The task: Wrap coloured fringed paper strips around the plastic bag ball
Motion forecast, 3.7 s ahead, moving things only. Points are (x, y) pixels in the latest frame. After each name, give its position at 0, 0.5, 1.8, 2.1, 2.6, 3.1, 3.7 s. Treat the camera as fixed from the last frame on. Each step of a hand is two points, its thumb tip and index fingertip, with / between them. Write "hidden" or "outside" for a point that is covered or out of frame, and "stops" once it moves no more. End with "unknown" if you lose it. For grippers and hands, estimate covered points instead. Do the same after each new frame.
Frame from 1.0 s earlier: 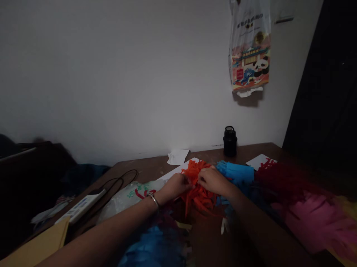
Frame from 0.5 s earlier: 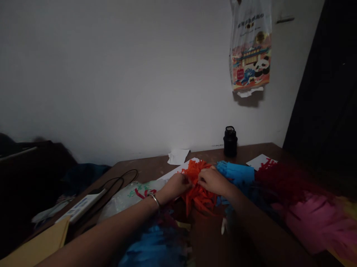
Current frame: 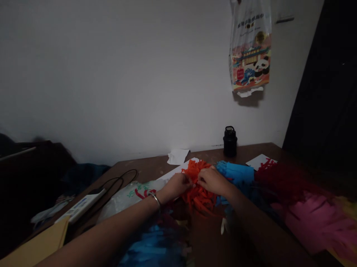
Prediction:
orange fringed paper sheet: (197, 190) (197, 190) (197, 190) (197, 190) (197, 190) (193, 191) (190, 187)
left hand: (193, 185)/(190, 189) (194, 186)/(190, 189) (195, 188)/(192, 188) (194, 187)/(191, 189) (191, 187)/(192, 189) (193, 181)/(188, 186) (187, 180)/(185, 182)
right hand: (199, 181)/(200, 183) (199, 181)/(199, 183) (199, 182)/(200, 184) (199, 181)/(200, 183) (199, 182)/(200, 184) (195, 185)/(192, 187) (187, 192)/(189, 190)

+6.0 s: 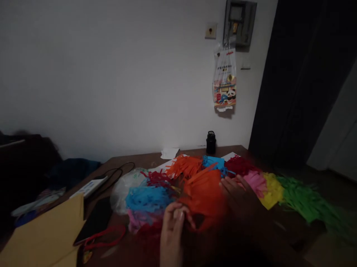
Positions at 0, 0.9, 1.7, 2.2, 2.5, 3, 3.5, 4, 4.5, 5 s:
orange fringed paper sheet: (205, 195) (209, 230) (216, 236) (217, 231) (215, 230) (210, 232) (210, 229) (214, 230) (216, 230) (212, 235)
left hand: (179, 211)/(179, 209) (184, 249)/(185, 241) (205, 235)/(201, 215) unknown
right hand: (229, 198)/(215, 187) (236, 244)/(224, 236) (238, 253)/(228, 246) (243, 255)/(228, 246) (247, 253)/(230, 245) (225, 253)/(219, 238) (226, 237)/(219, 236) (232, 240)/(222, 237) (234, 245)/(221, 241) (222, 221)/(217, 220)

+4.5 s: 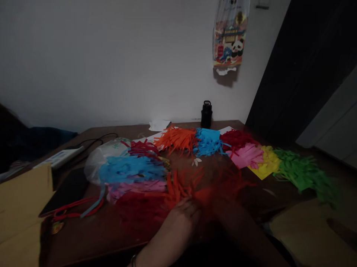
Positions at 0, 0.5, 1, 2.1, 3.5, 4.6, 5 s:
orange fringed paper sheet: (205, 200) (201, 204) (198, 201) (200, 201) (192, 201) stops
left hand: (196, 218)/(206, 220) (185, 200)/(188, 194) (188, 205)/(195, 203) (186, 204)/(193, 199) (183, 208)/(191, 208) (181, 207)/(185, 211) (181, 202)/(186, 204)
right hand: (224, 214)/(210, 210) (212, 191)/(208, 190) (207, 205)/(206, 210) (211, 192)/(208, 194) (200, 200)/(198, 205) (208, 196)/(206, 201) (209, 191)/(207, 192)

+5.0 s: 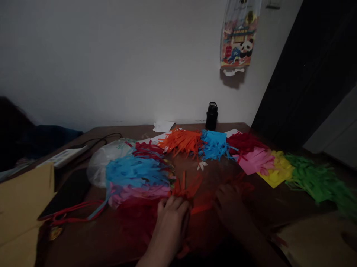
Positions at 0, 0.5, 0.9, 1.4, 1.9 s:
orange fringed paper sheet: (201, 208) (194, 210) (193, 210) (198, 212) (196, 211)
right hand: (216, 198)/(214, 199) (197, 209)/(200, 213) (195, 208)/(200, 215) (211, 205)/(209, 208) (204, 209)/(201, 211)

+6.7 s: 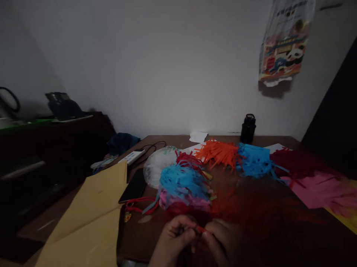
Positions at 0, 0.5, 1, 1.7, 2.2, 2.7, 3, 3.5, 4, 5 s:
orange fringed paper sheet: (220, 221) (216, 227) (217, 234) (217, 238) (196, 214) (182, 167) stops
orange fringed paper sheet: (254, 209) (254, 209) (254, 209) (254, 209) (254, 209) (249, 210) (239, 210) (240, 223) (232, 228) (232, 228)
left hand: (196, 232)/(194, 230) (193, 234)/(192, 236) (195, 244)/(197, 248) (194, 243)/(195, 254) (154, 196)/(153, 195) outside/(251, 239) (224, 240)/(232, 238) (189, 230)/(203, 208) (188, 217)/(202, 201) (203, 229)/(207, 240)
right hand: (208, 230)/(207, 244) (206, 234)/(206, 251) (207, 242)/(209, 260) (195, 249)/(204, 253) (238, 205)/(228, 204) (245, 234)/(237, 230) (238, 236)/(231, 226) (261, 246)/(246, 231) (261, 266)/(242, 249) (249, 230)/(244, 237)

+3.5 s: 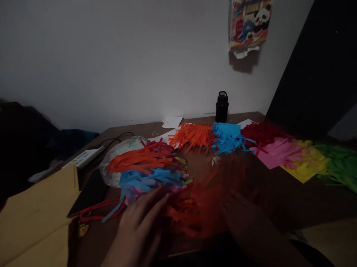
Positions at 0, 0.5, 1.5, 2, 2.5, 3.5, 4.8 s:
orange fringed paper sheet: (205, 208) (193, 218) (200, 212) (199, 208) (200, 212) (208, 218) (213, 233)
left hand: (158, 225)/(172, 199) (158, 211)/(174, 190) (177, 217)/(183, 225) (182, 214)/(192, 203) (191, 222)/(196, 229) (190, 209)/(191, 211) (193, 232)/(199, 236)
right hand: (230, 216)/(218, 207) (227, 240)/(211, 228) (221, 204)/(217, 212) (214, 197)/(214, 198) (210, 215)/(206, 213) (225, 204)/(226, 212) (229, 227)/(230, 236)

